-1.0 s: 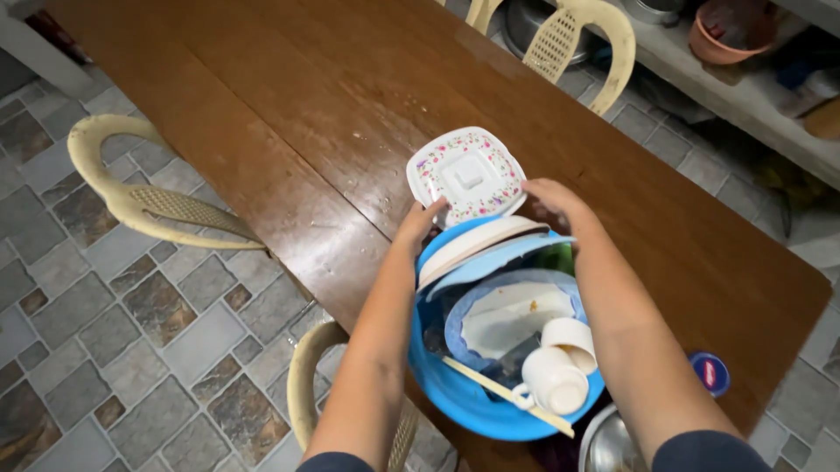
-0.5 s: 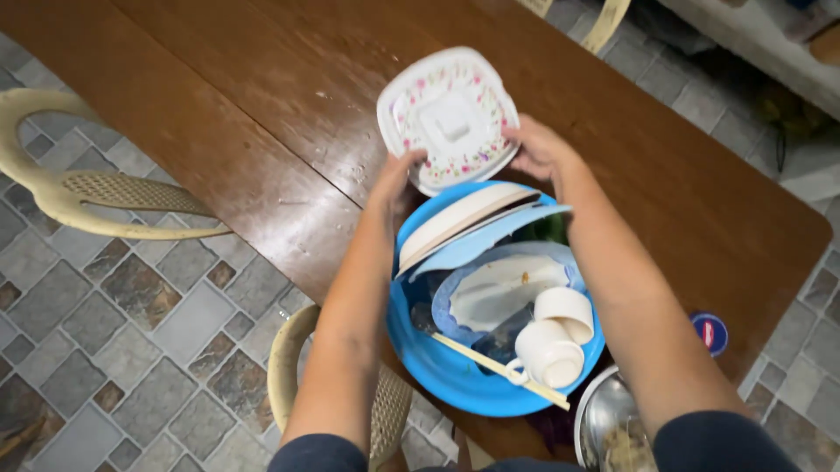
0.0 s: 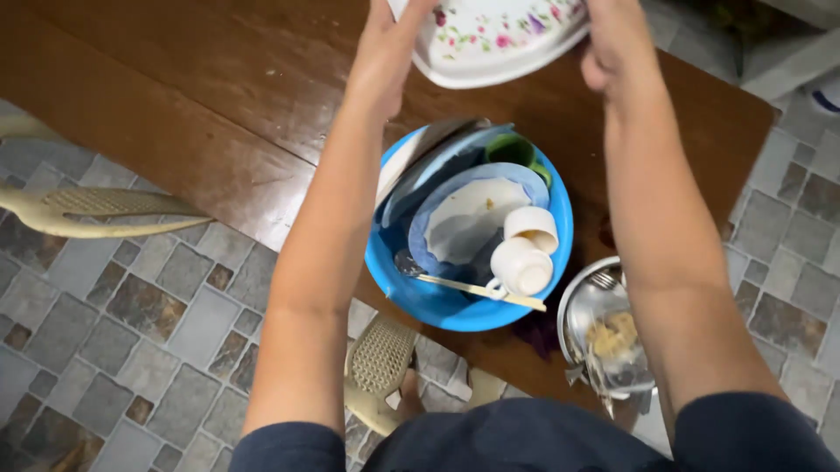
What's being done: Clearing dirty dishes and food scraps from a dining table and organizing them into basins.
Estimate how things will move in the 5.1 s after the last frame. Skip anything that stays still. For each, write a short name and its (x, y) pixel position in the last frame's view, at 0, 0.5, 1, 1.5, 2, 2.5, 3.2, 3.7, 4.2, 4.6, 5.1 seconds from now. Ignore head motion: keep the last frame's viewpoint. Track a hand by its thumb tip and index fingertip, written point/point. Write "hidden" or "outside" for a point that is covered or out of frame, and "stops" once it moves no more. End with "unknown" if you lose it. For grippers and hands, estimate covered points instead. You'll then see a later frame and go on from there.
white square floral lid: (496, 20) (566, 201) (497, 259) (472, 242) (408, 264) (392, 264) stops
metal pot with wire handle: hidden hidden (397, 265) (320, 338) (348, 331) (374, 324) (460, 310) (449, 300) (460, 303) (498, 298) (490, 277)
white cup: (521, 267) (521, 267) (521, 267) (521, 267) (521, 267) (515, 273) (661, 305) (673, 308) stops
white cup with orange residue: (532, 229) (532, 229) (532, 229) (532, 229) (532, 229) (532, 229) (532, 229) (532, 229) (544, 222) (647, 295) (596, 299)
left hand: (432, 2)/outside (481, 227)/(493, 201) (421, 309)/(397, 262) (291, 396)/(269, 353) (313, 387)/(302, 337) (328, 383)/(338, 335) (406, 361)/(426, 324) (399, 353)/(418, 315) (410, 355)/(427, 312) (443, 340)/(462, 307) (436, 325)/(452, 293)
right hand: outside (651, 231)/(643, 220) (580, 279)/(551, 263) (540, 261)/(535, 237) (431, 308)/(445, 296) (503, 309)/(513, 249) (656, 283)/(679, 285) (574, 257)/(586, 235) (575, 218)/(575, 199) (681, 296)/(678, 275) (594, 340)/(596, 296)

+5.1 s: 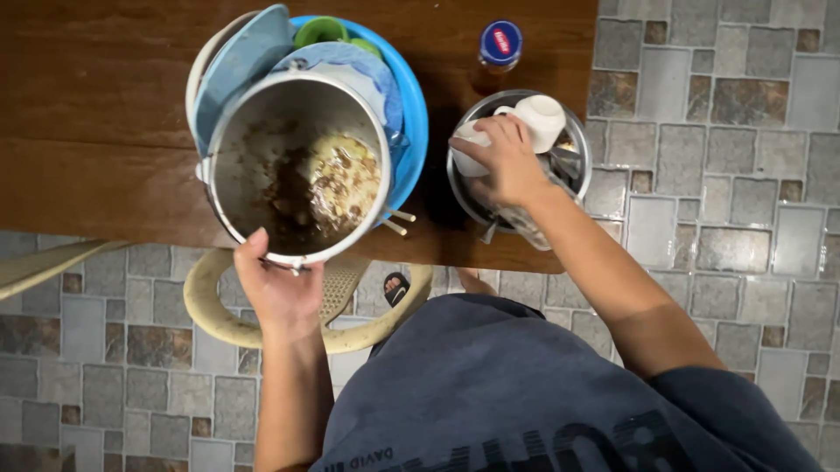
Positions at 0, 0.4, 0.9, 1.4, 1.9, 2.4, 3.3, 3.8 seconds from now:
metal pot with wire handle: (299, 167) (276, 140) (313, 119) (324, 122) (351, 118) (374, 99) (264, 109) (200, 151)
white cup: (538, 122) (538, 122) (538, 122) (538, 122) (538, 122) (538, 122) (564, 110) (418, 62)
white cup with orange residue: (472, 147) (479, 153) (479, 153) (479, 153) (479, 153) (479, 153) (495, 149) (352, 103)
dark brown glass mug: hidden hidden (417, 100) (447, 32) (440, 62) (445, 63) (445, 63) hidden
steel bowl with scraps and utensils: (520, 160) (520, 160) (520, 160) (520, 160) (520, 160) (518, 165) (547, 160) (412, 117)
left hand: (258, 233)/(273, 198) (247, 213)/(261, 179) (292, 178)/(310, 149) (309, 178)/(288, 166) (337, 172)/(298, 155) (344, 154)/(348, 118) (247, 182)/(255, 139) (192, 240)/(201, 187)
right hand: (478, 186)/(454, 142) (389, 161)/(385, 129) (403, 99)/(396, 88) (439, 48)/(443, 45) (443, 110)/(438, 87) (576, 155)/(570, 150) (614, 142)/(606, 135) (485, 92)/(484, 96)

